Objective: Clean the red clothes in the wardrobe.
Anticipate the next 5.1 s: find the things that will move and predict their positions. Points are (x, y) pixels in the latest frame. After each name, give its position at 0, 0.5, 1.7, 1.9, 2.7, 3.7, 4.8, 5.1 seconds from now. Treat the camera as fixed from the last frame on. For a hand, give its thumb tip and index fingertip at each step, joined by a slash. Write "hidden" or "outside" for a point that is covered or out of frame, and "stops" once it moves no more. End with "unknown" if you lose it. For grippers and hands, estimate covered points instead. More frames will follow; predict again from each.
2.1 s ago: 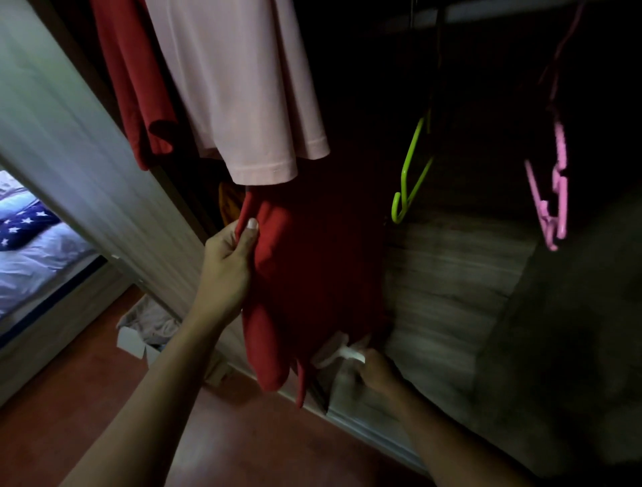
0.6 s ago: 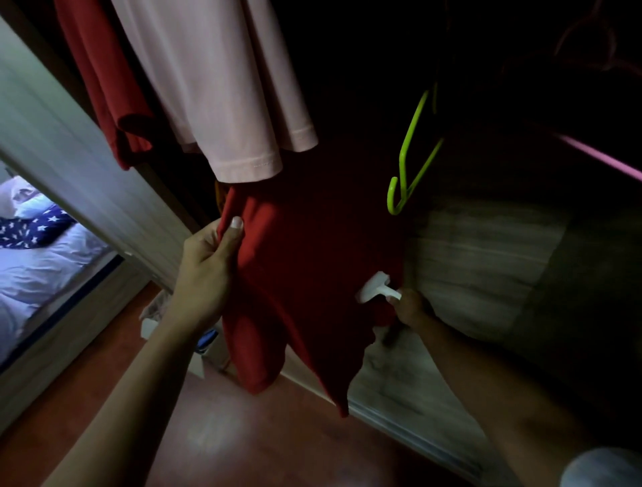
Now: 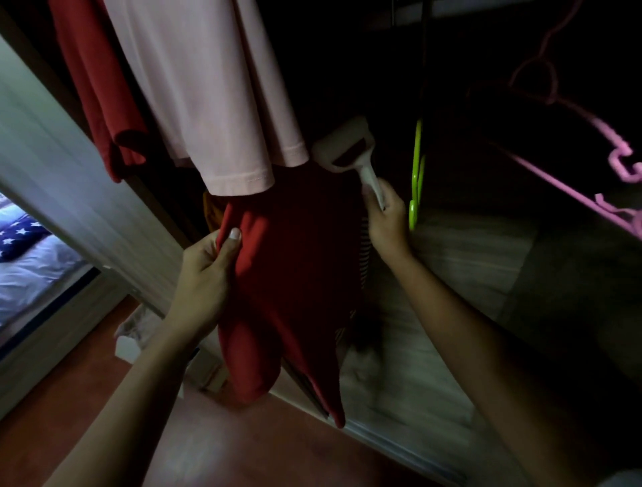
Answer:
white lint roller: (352, 154) (327, 317) (308, 338) (310, 268) (340, 348) (332, 315) hidden hidden
plain red T-shirt: (291, 276) (298, 274) (299, 272) (301, 293) (296, 279) (295, 274) (391, 465) (391, 465)
left hand: (237, 229)/(253, 252) (242, 230)/(256, 253) (246, 233)/(254, 265) (247, 233)/(255, 267) (248, 236)/(255, 268) (249, 237)/(260, 264) outside unknown
right hand: (366, 188)/(361, 188) (345, 322)/(347, 327) (333, 335)/(338, 343) (347, 268)/(345, 272) (352, 350)/(356, 350) (354, 326)/(353, 334) unknown

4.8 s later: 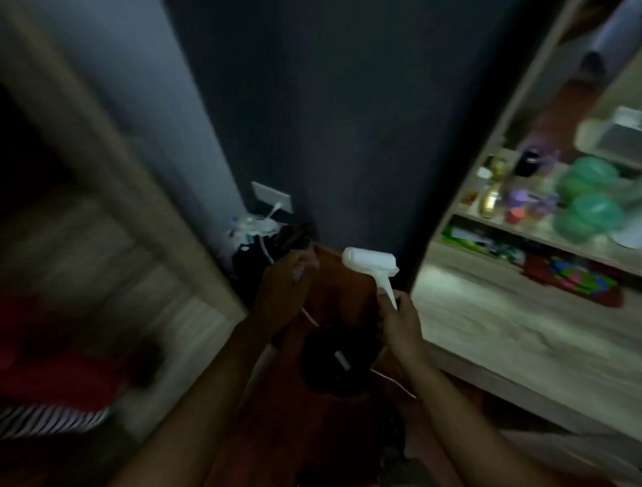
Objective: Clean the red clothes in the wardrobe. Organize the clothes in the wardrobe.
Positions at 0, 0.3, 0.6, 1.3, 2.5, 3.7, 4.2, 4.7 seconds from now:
white lint roller: (374, 269) (489, 272) (514, 278) (505, 269) (504, 272) hidden hidden hidden
left hand: (313, 265)/(314, 262) (438, 272)/(431, 267) (465, 293)/(451, 287) (453, 296)/(444, 274) (333, 254)/(315, 234) unknown
right hand: (381, 288)/(376, 295) (482, 292)/(479, 299) (504, 297)/(507, 303) (485, 294)/(492, 298) (375, 252)/(378, 250) unknown

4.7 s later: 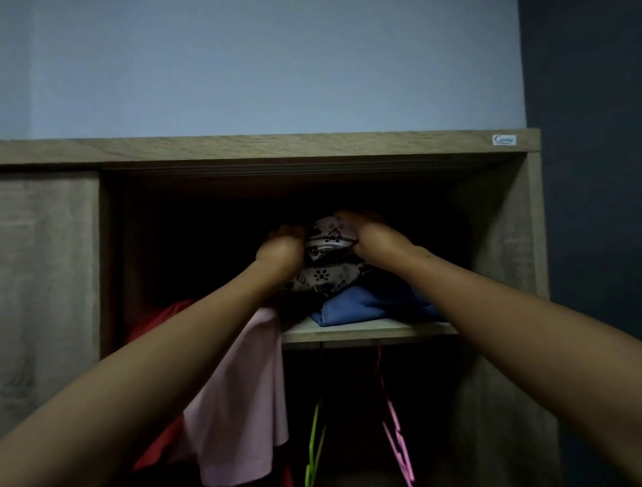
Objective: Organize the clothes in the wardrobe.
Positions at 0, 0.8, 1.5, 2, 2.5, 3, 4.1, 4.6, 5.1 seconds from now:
black and white patterned folded garment: (327, 251) (375, 277) (394, 277) (380, 278) stops
pink polo shirt: (244, 407) (244, 407) (242, 397) (217, 426) (233, 438) (217, 480) outside outside outside
left hand: (299, 242)/(297, 228) (363, 272)/(358, 284) (293, 291)/(281, 286) (276, 327)/(261, 339) (215, 316)/(210, 334) (229, 351)/(227, 322) (160, 390)/(184, 376) (236, 401)/(209, 404) (227, 377)/(203, 415)
right hand: (347, 241)/(335, 211) (379, 271)/(380, 268) (325, 286)/(330, 282) (267, 262)/(301, 259) (274, 309)/(286, 313) (219, 449)/(236, 408) (242, 333)/(228, 328) (239, 369)/(231, 371) (294, 380)/(302, 409)

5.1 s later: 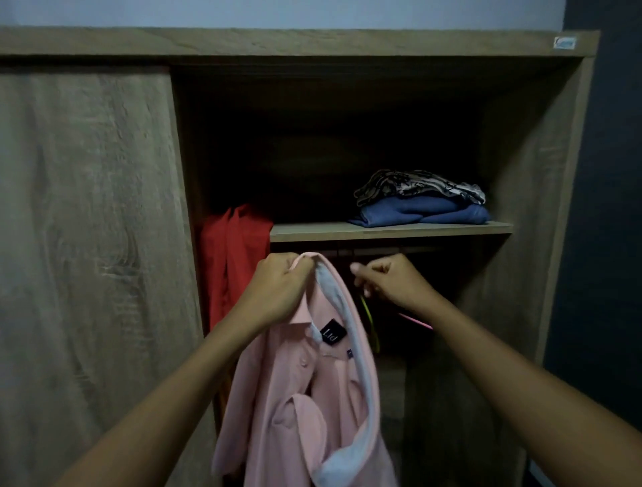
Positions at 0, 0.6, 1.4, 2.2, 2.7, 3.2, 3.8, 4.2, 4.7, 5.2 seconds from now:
pink polo shirt: (306, 392) (306, 388) (331, 443) (371, 444) (346, 448) (318, 424) (320, 447) (328, 449) (358, 452) (377, 444)
green plastic hanger: (369, 319) (373, 326) (444, 335) (480, 349) (461, 245) (377, 308) (359, 344) (347, 344) (371, 322) (392, 311)
left hand: (306, 256)/(295, 280) (299, 273)/(292, 295) (337, 291)/(327, 318) (359, 254)/(352, 283) (381, 227)/(379, 244) (245, 268)/(239, 267) (257, 269)/(251, 270) (299, 271)/(288, 287) (324, 300)/(318, 297) (339, 299)/(315, 320)
right hand: (352, 265)/(358, 287) (354, 301)/(363, 305) (470, 372)/(468, 373) (504, 346)/(488, 372) (460, 254)/(434, 289) (391, 341)/(412, 329) (394, 273)/(401, 286) (343, 262)/(361, 278) (343, 232)/(359, 239) (461, 303)/(488, 321)

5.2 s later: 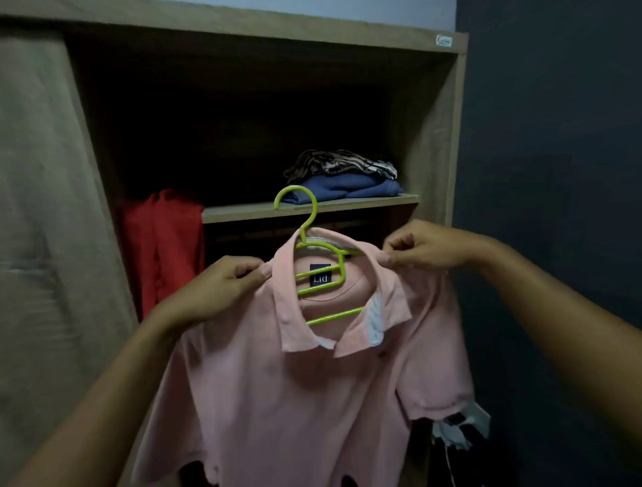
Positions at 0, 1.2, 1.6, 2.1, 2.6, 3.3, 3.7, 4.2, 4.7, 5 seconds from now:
plain red T-shirt: hidden (274, 389) (267, 381) (260, 371) stops
pink polo shirt: (316, 382) (332, 339) (322, 336) (306, 323) (300, 343) stops
green plastic hanger: (321, 271) (300, 228) (294, 234) (297, 227) hidden hidden hidden hidden hidden hidden
red polo shirt with striped collar: (164, 246) (164, 246) (164, 246) (146, 222) (186, 259) (237, 308) (235, 295) (221, 330) (209, 352) (235, 359)
left hand: (274, 266)/(254, 289) (274, 286)/(250, 291) (270, 280)/(252, 279) (212, 187)/(182, 179) (189, 204)/(159, 200) (238, 290)/(224, 291) (126, 187)/(159, 225) (187, 252)/(189, 235) (201, 279)/(224, 257) (228, 275)/(231, 241)
right hand: (375, 258)/(397, 270) (320, 258)/(319, 271) (303, 268)/(306, 274) (286, 254)/(294, 266) (242, 187)/(252, 205) (186, 226)/(210, 205) (225, 229)/(214, 183) (246, 307)/(251, 290) (241, 234)/(221, 190) (218, 220)/(217, 221)

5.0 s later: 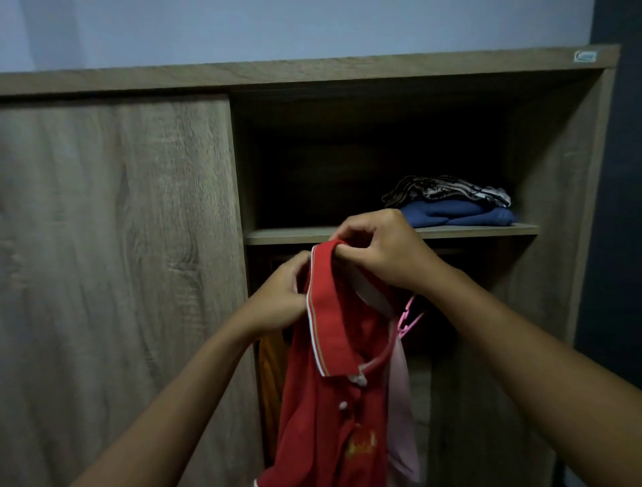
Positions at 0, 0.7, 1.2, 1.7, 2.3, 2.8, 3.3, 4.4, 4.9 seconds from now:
red polo shirt with striped collar: (336, 377) (384, 394) (366, 385) (374, 382) (404, 419) (481, 443) (638, 478) (584, 436) (506, 417)
pink plastic hanger: (408, 316) (408, 316) (430, 304) (441, 297) (522, 355) outside hidden outside outside
left hand: (332, 295)/(336, 263) (356, 281)/(354, 295) (369, 287)/(365, 299) (365, 286)/(360, 297) (404, 289)/(400, 302) (463, 281)/(456, 294) (551, 260)/(576, 242) (428, 253)/(436, 267) (451, 251)/(442, 280)
right hand: (331, 245)/(329, 246) (380, 286)/(389, 287) (419, 300)/(428, 313) (423, 301)/(424, 295) (511, 399)/(522, 399) outside/(631, 333) outside (611, 234)/(609, 240) (528, 194)/(516, 207)

